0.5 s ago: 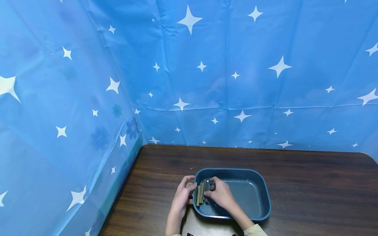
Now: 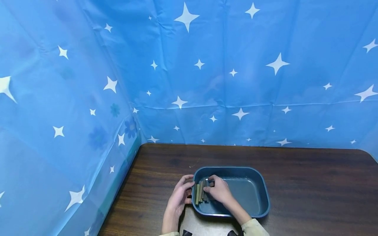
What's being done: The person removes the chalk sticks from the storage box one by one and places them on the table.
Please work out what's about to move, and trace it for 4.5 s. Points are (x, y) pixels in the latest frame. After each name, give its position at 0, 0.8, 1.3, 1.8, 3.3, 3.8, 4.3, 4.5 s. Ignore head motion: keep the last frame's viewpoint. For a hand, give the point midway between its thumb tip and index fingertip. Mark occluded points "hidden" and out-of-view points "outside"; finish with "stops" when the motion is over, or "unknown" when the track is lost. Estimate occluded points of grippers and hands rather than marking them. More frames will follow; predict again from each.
dark gray-green chalk stick: (206, 189) (206, 191) (210, 191) (214, 184) (277, 182) (293, 192) (302, 200) (304, 201)
right hand: (200, 179) (199, 182) (202, 181) (207, 172) (265, 169) (280, 179) (289, 187) (290, 188)

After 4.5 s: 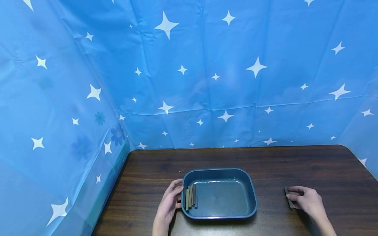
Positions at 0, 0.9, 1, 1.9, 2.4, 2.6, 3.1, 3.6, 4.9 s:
right hand: (276, 186) (279, 180) (278, 177) (259, 166) (246, 164) (238, 166) (219, 174) (207, 180) (191, 185)

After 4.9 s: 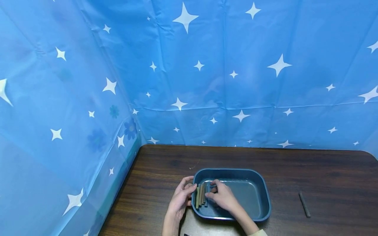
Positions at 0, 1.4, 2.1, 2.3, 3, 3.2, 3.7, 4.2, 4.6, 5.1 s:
dark gray-brown chalk stick: (204, 193) (206, 193) (206, 193) (208, 192) (212, 189) (214, 187) (226, 185) (243, 181) (260, 184) (284, 189)

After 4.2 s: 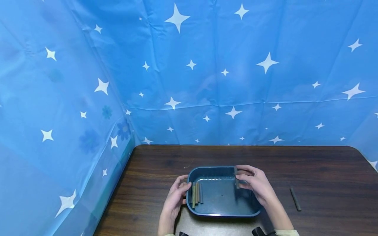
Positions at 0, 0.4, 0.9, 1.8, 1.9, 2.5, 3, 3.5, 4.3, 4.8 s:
dark gray-brown chalk stick: (237, 178) (252, 179) (275, 184) (300, 196) (301, 196) (299, 198) stops
right hand: (230, 166) (243, 167) (265, 172) (287, 185) (288, 186) (289, 185) (286, 177) (266, 171) (228, 170) (209, 173)

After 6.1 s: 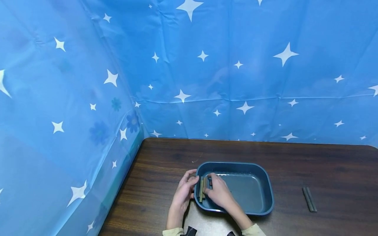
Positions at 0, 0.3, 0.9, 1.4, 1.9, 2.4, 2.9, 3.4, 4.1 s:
blue-gray chalk stick: (208, 187) (208, 187) (206, 186) (208, 185) (211, 181) (222, 178) (239, 175) (257, 174) (275, 175)
right hand: (201, 178) (201, 180) (200, 180) (202, 178) (205, 174) (216, 170) (232, 169) (248, 167) (266, 168)

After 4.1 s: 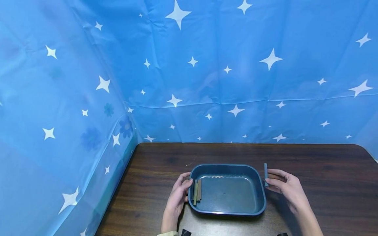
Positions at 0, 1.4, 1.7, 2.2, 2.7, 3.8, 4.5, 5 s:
blue-gray chalk stick: (266, 175) (307, 188) (307, 192) (307, 197) (305, 198) hidden (303, 198) (303, 198)
right hand: (257, 168) (295, 183) (296, 186) (296, 191) (295, 189) (271, 166) (242, 160) (218, 168)

